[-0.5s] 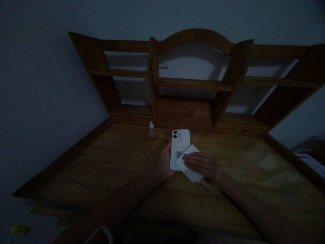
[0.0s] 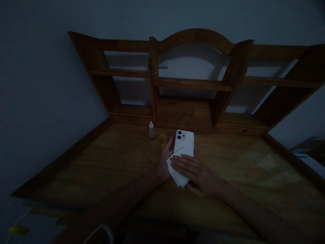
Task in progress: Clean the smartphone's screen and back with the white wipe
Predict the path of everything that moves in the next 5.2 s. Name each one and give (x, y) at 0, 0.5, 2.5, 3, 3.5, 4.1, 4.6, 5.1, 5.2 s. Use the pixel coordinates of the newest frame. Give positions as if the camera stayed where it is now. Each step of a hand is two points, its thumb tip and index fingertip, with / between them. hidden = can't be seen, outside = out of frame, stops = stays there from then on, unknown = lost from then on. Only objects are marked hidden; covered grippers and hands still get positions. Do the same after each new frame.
white smartphone: (183, 152) (181, 153) hidden hidden (190, 158) (191, 164) (189, 160) (189, 152) (188, 152)
white wipe: (179, 167) (181, 167) (191, 155) (194, 150) (200, 145) (205, 152) (201, 149) (190, 149) (188, 151)
right hand: (186, 183)/(172, 165) (186, 184)/(174, 176) (196, 168)/(184, 160) (198, 157)/(190, 149) (206, 150)/(198, 140) (209, 145)/(202, 142) (205, 145)/(201, 138) (192, 156)/(187, 142) (190, 159)/(185, 143)

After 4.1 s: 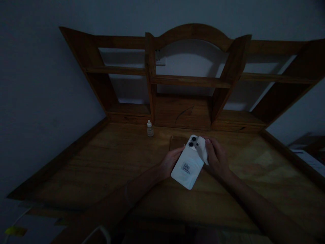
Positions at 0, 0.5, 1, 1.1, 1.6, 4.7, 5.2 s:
white smartphone: (189, 161) (187, 158) (187, 150) (187, 149) (185, 150) hidden (186, 150)
white wipe: (203, 149) (199, 146) (188, 147) (186, 149) (182, 155) (191, 149) (195, 146)
left hand: (186, 147)/(198, 152) (180, 141)/(194, 147) (173, 136)/(192, 140) (172, 137)/(191, 140) (172, 138)/(191, 143) unknown
right hand: (207, 142)/(200, 140) (203, 143)/(199, 135) (190, 154)/(185, 140) (188, 157)/(183, 141) (182, 170)/(178, 146) (192, 159)/(185, 151) (193, 153)/(192, 142)

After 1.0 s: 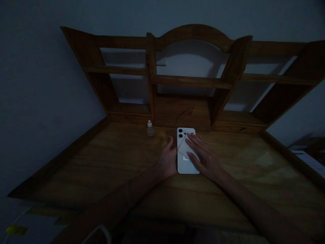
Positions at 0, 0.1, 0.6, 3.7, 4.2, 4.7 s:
white wipe: (188, 147) (186, 149) (182, 155) (192, 149) (196, 147) (200, 145)
right hand: (190, 154)/(185, 140) (188, 157)/(183, 141) (182, 171)/(178, 146) (192, 159)/(186, 152) (193, 154)/(192, 142) (198, 150)/(197, 145)

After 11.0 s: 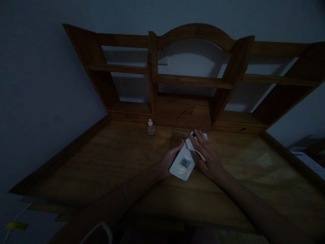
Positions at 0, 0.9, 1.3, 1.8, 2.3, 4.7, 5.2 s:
white wipe: (197, 144) (199, 144) (200, 144) (202, 145) (205, 146) (196, 141) (197, 142)
right hand: (194, 152)/(192, 136) (199, 153)/(193, 140) (200, 152)/(193, 141) (201, 151)/(194, 141) (204, 151)/(198, 142) (196, 149)/(191, 136) (197, 148)/(194, 134)

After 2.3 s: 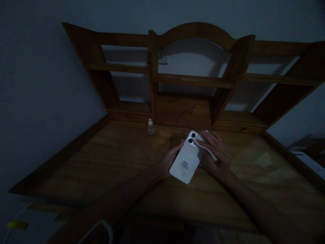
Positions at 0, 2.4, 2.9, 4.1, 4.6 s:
white wipe: (205, 146) (197, 141) (197, 141) (204, 140) (204, 142)
right hand: (204, 151)/(198, 142) (197, 149)/(191, 136) (197, 148)/(194, 134) (195, 146)/(194, 147) (196, 144)/(195, 150)

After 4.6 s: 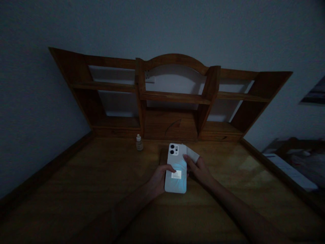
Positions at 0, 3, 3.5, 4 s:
white wipe: (192, 154) hidden hidden (195, 161)
left hand: (175, 171)/(183, 166) (173, 162)/(185, 161) stops

